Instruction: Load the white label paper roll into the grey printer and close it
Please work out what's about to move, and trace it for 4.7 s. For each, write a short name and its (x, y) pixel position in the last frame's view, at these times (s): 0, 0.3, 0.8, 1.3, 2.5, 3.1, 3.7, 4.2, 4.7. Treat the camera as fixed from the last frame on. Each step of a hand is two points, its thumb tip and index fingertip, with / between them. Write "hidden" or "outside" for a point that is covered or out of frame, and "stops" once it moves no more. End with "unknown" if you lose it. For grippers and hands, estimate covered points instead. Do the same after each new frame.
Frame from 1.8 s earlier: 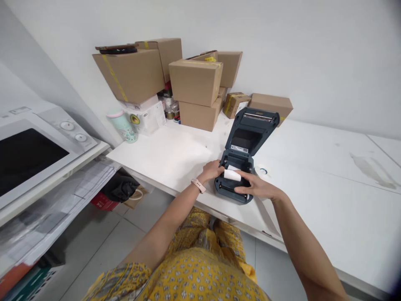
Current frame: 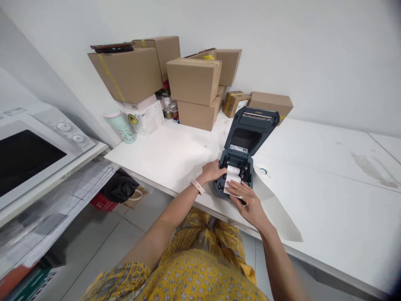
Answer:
grey label printer: (240, 160) (240, 160) (240, 160) (240, 160) (238, 173) stops
right hand: (231, 197)/(225, 189) (232, 197)/(224, 189) (231, 197)/(224, 189) (231, 197)/(224, 189) (258, 179)/(251, 172) (247, 188)/(252, 175) (248, 190)/(242, 179) (249, 191)/(241, 182) (240, 187)/(238, 181)

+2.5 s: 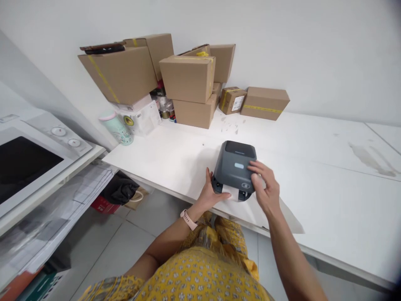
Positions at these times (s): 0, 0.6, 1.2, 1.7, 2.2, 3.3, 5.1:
grey label printer: (236, 170) (235, 170) (235, 170) (235, 170) (235, 170) (237, 156) (238, 156)
right hand: (255, 174)/(249, 168) (245, 184)/(251, 171) (246, 186)/(239, 175) (247, 187)/(239, 178) (238, 184)/(236, 177) (267, 122)/(281, 107) (230, 166)/(231, 168)

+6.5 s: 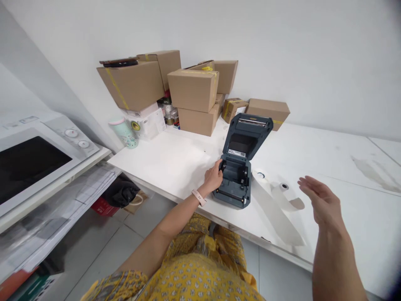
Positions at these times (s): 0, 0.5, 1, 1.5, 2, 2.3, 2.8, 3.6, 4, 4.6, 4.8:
large white label roll: (260, 178) (260, 179) (256, 169) (232, 171) stops
left hand: (220, 171)/(222, 160) (218, 170)/(220, 159) (218, 171)/(220, 159) (217, 171)/(219, 159) (218, 171)/(221, 161) (218, 171)/(221, 161) (218, 170)/(221, 162) (218, 171)/(222, 161) (220, 171)/(221, 162) (221, 183)/(219, 168) (223, 185)/(218, 169)
right hand: (298, 186)/(303, 177) (255, 185)/(256, 173) (252, 172)/(253, 161) (234, 179)/(231, 166) (228, 177)/(223, 165) (227, 188)/(219, 178) (222, 201)/(221, 183) (219, 201)/(219, 184) (218, 201)/(219, 185) (219, 204)/(218, 187) (224, 202)/(221, 188)

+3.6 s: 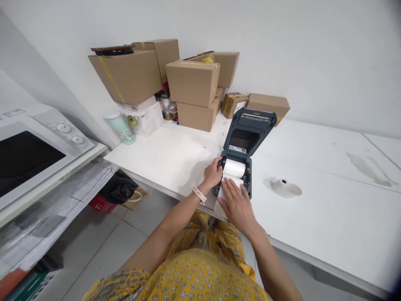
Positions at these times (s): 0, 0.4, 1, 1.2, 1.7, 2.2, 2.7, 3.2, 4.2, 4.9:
grey label printer: (239, 159) (239, 159) (239, 159) (239, 159) (238, 159) (238, 173) stops
left hand: (220, 167)/(223, 157) (222, 167)/(222, 158) (223, 180)/(220, 164) (224, 181)/(220, 165) (225, 185)/(217, 168) (226, 190)/(214, 167) (224, 179)/(216, 168) (231, 185)/(232, 182) (232, 210)/(230, 220) (226, 208)/(220, 222)

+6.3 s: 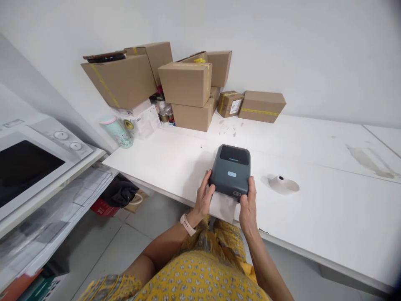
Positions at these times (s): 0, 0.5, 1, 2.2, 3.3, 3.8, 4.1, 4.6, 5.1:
grey label printer: (231, 171) (234, 160) stops
small white label roll: (280, 183) (280, 183) (280, 183) (280, 183) (280, 177) (231, 168) (232, 170) (231, 171) (228, 174)
large white label roll: hidden (230, 167) (229, 166) (257, 163) (254, 162) stops
left hand: (213, 184)/(210, 170) (218, 164)/(216, 154) (217, 170)/(216, 167) stops
right hand: (242, 194)/(251, 178) (261, 129)/(266, 114) (228, 169)/(226, 156) (256, 167)/(255, 155) (284, 174)/(266, 170) (229, 169)/(226, 162) (229, 170)/(227, 167) (229, 169)/(225, 171) (225, 182)/(222, 177)

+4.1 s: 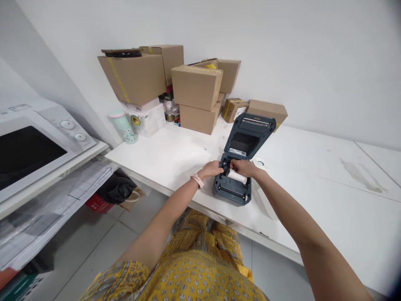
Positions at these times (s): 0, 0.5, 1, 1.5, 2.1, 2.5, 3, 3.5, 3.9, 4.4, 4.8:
left hand: (222, 172)/(222, 170) (222, 171)/(222, 170) (222, 171)/(223, 169) (225, 170)/(223, 167) (228, 171)/(222, 167) (227, 171)/(229, 163) (231, 185)/(236, 185) (233, 204)/(240, 183) (231, 202)/(238, 186) stops
right hand: (233, 173)/(232, 169) (234, 172)/(229, 174) (230, 184)/(227, 179) (228, 189)/(226, 178) (227, 189)/(226, 178) (228, 189)/(225, 177) (232, 196)/(229, 176) (247, 165)/(244, 160) (242, 166)/(236, 161) stops

